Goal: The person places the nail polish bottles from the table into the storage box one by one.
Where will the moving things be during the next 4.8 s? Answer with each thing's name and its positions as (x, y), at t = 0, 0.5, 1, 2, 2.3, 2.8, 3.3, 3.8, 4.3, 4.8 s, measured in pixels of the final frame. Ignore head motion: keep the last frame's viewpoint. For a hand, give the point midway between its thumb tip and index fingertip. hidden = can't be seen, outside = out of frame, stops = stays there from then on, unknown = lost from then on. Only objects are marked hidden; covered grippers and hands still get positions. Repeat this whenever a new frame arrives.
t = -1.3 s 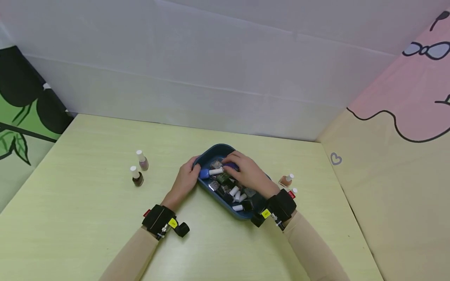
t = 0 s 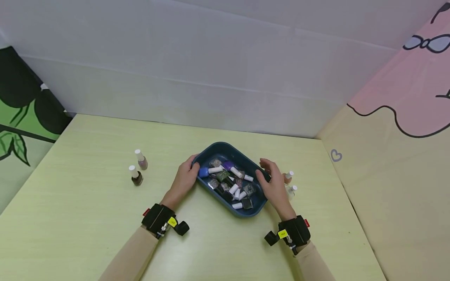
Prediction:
dark red nail polish bottle with white cap: (136, 176) (136, 176) (136, 176) (136, 176) (136, 176) (136, 176) (136, 174) (136, 174) (141, 171) (163, 164)
left hand: (194, 158) (194, 158) (194, 158) (181, 156) (153, 157) (128, 167) (133, 171) (134, 172) (138, 167) (160, 163)

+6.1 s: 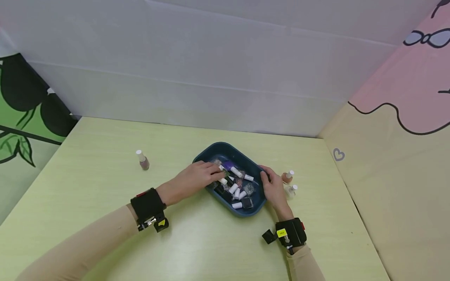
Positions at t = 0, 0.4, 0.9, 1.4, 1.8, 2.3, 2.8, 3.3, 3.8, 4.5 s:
left hand: (211, 177) (211, 180) (210, 183) (212, 184) (211, 182) (210, 180) (203, 174) (184, 168) (166, 156) (138, 148)

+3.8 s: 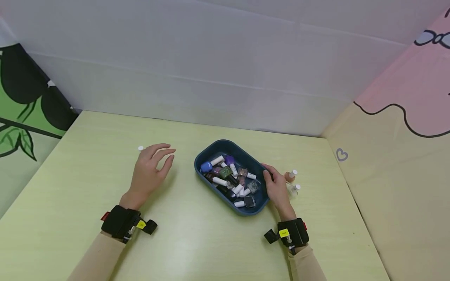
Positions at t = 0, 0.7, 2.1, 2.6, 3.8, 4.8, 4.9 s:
mauve nail polish bottle with white cap: (141, 148) (141, 148) (144, 152) (150, 143) (221, 165) (238, 188) (238, 188)
left hand: (168, 154) (140, 145) (145, 147) (150, 138) (216, 166) (231, 190) (232, 190)

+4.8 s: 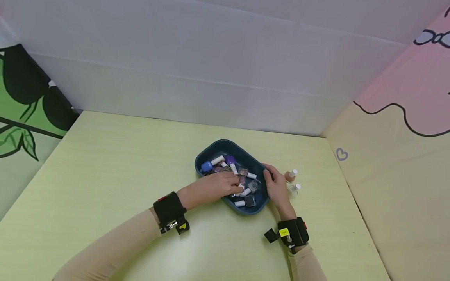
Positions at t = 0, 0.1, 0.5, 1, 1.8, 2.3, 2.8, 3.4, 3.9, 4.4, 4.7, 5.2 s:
mauve nail polish bottle with white cap: (238, 187) (238, 187) (237, 190) (235, 190) (227, 184) stops
left hand: (231, 189) (231, 190) (233, 194) (232, 191) (221, 174) (217, 172) (199, 155) stops

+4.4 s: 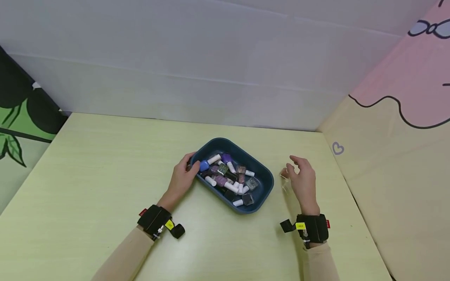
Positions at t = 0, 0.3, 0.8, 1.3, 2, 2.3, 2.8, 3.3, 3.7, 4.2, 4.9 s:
peach nail polish bottle with white cap: (285, 173) (285, 173) (286, 171) (285, 160) (260, 162) (246, 169) (235, 176) stops
right hand: (282, 160) (284, 163) (284, 166) (285, 157) (262, 161) (248, 167) (234, 174) (234, 177) (237, 180) (238, 182) (247, 175)

